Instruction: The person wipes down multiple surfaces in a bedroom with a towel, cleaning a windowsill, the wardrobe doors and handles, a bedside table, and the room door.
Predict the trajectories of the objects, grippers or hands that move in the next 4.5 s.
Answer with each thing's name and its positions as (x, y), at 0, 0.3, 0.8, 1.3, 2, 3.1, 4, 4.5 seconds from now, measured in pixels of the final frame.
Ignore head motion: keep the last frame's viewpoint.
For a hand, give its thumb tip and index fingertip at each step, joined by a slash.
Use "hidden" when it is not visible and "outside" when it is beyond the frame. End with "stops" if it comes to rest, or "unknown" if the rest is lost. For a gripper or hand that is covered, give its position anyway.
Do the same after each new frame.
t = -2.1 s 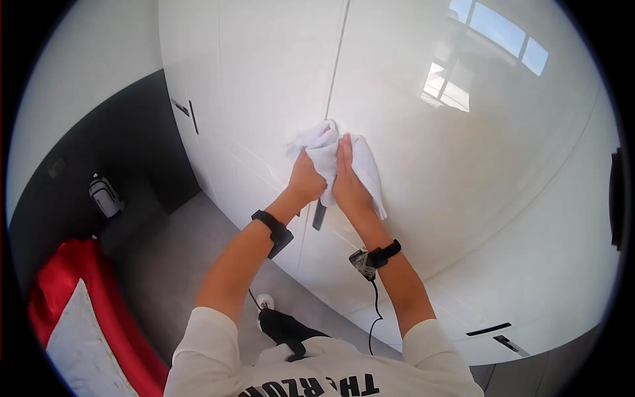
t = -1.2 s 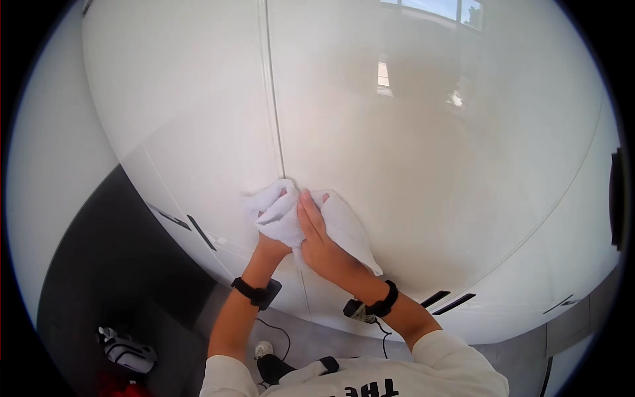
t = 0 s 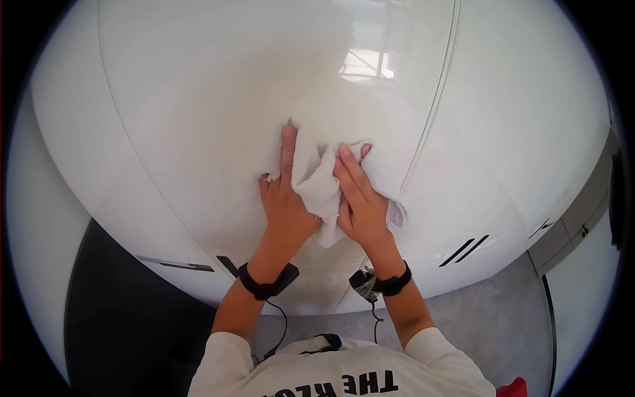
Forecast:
white towel: (323, 186) (367, 218) (390, 211) (416, 207) (402, 265) (410, 255) (330, 246) (300, 258)
left hand: (327, 179)/(320, 142) (361, 220)/(356, 196) (381, 217)/(375, 183) (408, 212)/(413, 176) (398, 281)/(404, 254) (392, 265)/(391, 244) (303, 251)/(285, 231) (289, 259)/(268, 243)
right hand: (348, 191)/(333, 160) (372, 219)/(397, 202) (399, 236)/(426, 216) (404, 216)/(429, 200) (415, 268)/(419, 265) (433, 258)/(448, 248) (365, 250)/(377, 231) (323, 267)/(333, 245)

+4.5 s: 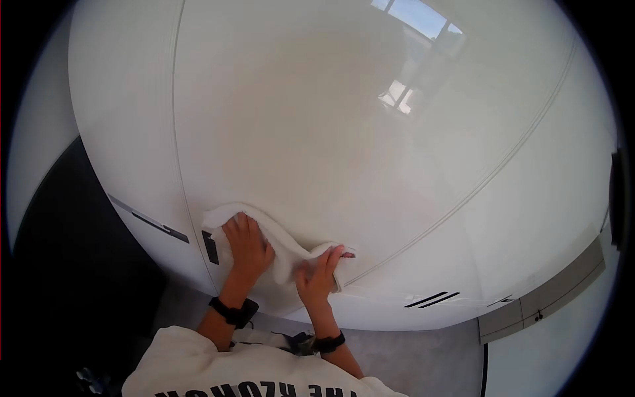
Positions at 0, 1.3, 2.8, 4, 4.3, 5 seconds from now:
white towel: (283, 246) (321, 260) (216, 210) (234, 229) (328, 256) (446, 290)
left hand: (268, 242)/(252, 215) (313, 256)/(312, 235) (223, 197)/(186, 166) (232, 214)/(189, 194) (337, 258)/(315, 225) (446, 295)/(458, 282)
right hand: (304, 266)/(327, 247) (315, 259)/(336, 248) (231, 220)/(228, 188) (252, 245)/(245, 232) (341, 264)/(348, 252) (440, 295)/(443, 289)

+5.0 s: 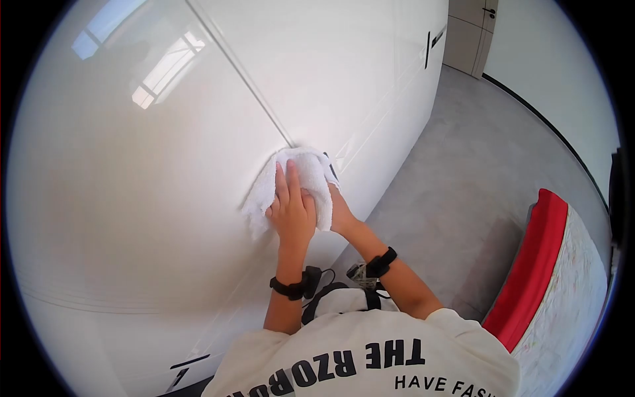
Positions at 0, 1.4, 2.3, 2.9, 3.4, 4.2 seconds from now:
white towel: (298, 184) (423, 57) (475, 40) (497, 32) (482, 27) (468, 1)
left hand: (302, 194)/(290, 165) (433, 51)/(431, 37) (460, 35)/(462, 27) (486, 37)/(488, 35) (465, 25)/(464, 25) outside
right hand: (302, 196)/(305, 173) (428, 77)/(431, 60) (494, 46)/(494, 45) (514, 26)/(515, 25) (499, 27)/(499, 25) (485, 7)/(484, 6)

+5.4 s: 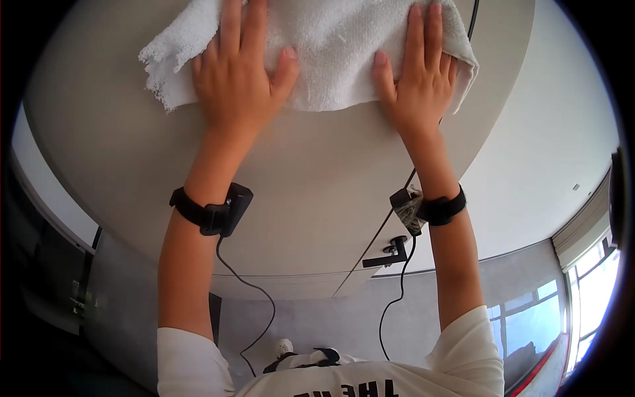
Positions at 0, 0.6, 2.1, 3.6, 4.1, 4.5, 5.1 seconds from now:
white towel: (327, 50) (320, 52) (178, 171) (127, 191) (114, 184) (119, 197) (116, 195)
left hand: (284, 55)/outside (285, 81)/(275, 35) (163, 194)/(149, 173) (137, 182)/(108, 176) (126, 185)/(110, 165) (130, 205)/(120, 184) (132, 204)/(127, 187)
right hand: (383, 56)/(416, 12) (376, 77)/(403, 36) (198, 158)/(191, 127) (134, 209)/(124, 194) (108, 198)/(107, 183) (110, 209)/(114, 196) (108, 189)/(110, 176)

